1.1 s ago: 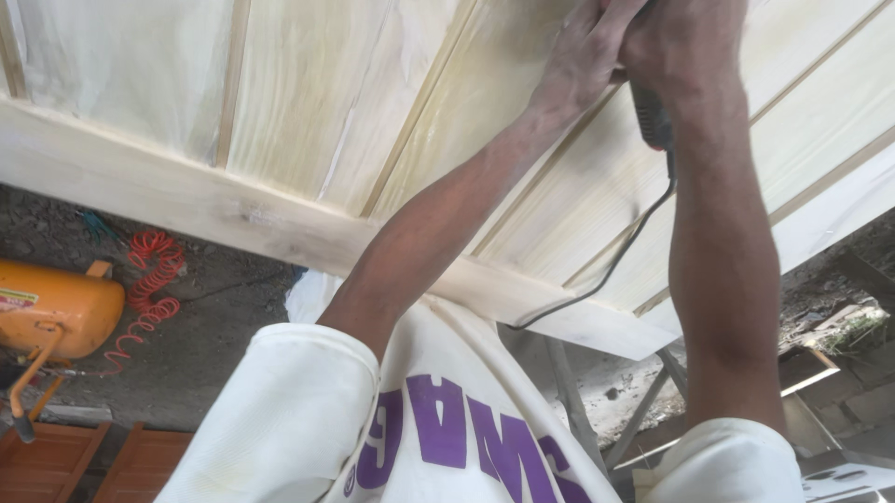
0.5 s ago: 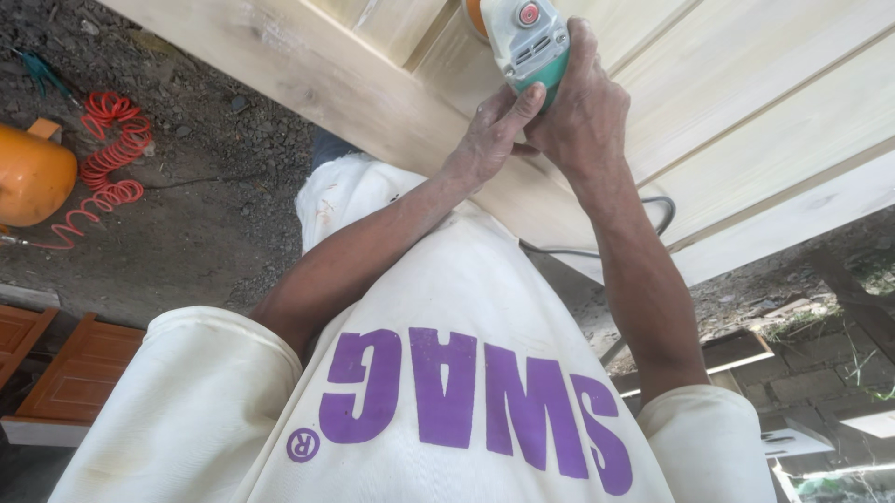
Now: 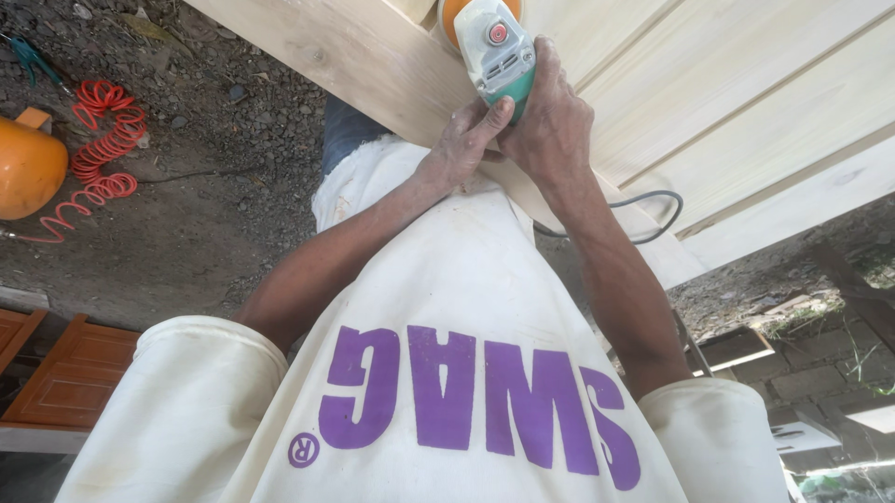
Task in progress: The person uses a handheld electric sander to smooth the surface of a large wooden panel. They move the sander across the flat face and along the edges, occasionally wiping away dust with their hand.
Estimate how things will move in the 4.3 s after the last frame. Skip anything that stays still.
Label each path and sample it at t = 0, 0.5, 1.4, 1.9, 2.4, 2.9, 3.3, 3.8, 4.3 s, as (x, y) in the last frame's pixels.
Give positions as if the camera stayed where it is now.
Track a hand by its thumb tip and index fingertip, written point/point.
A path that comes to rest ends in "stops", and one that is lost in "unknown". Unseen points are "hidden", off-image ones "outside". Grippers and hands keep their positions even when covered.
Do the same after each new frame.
green and grey electric sander with orange disc: (502, 73) (547, 100) (560, 91) (583, 82) (591, 81) (551, 102) (589, 39) (537, 57) outside
left hand: (505, 104)/(513, 97) (550, 133)/(543, 136) (564, 127)/(558, 126) (582, 120)/(573, 117) (589, 124)/(575, 114) (551, 143)/(545, 131) (578, 101)/(596, 77) (545, 95)/(546, 97) (658, 47)/(648, 37)
right hand: (497, 107)/(549, 39) (529, 131)/(587, 83) (542, 121)/(603, 73) (554, 112)/(619, 70) (551, 114)/(618, 73) (529, 135)/(587, 89) (560, 75)/(626, 21) (528, 96)/(588, 32) (627, 34)/outside

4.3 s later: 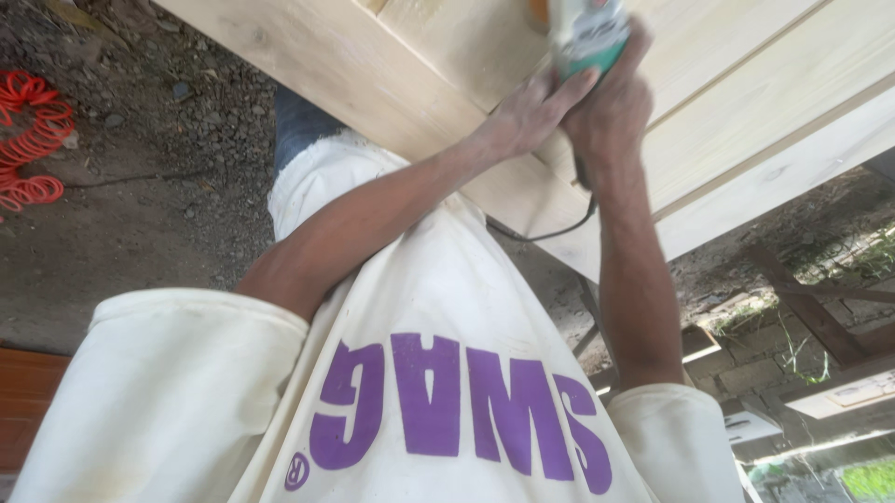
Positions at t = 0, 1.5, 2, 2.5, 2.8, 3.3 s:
green and grey electric sander with orange disc: (590, 36) outside (769, 16) (716, 59) (595, 95) (481, 195)
left hand: (586, 85)/(577, 72) outside unknown
right hand: (558, 71)/(629, 27) outside unknown

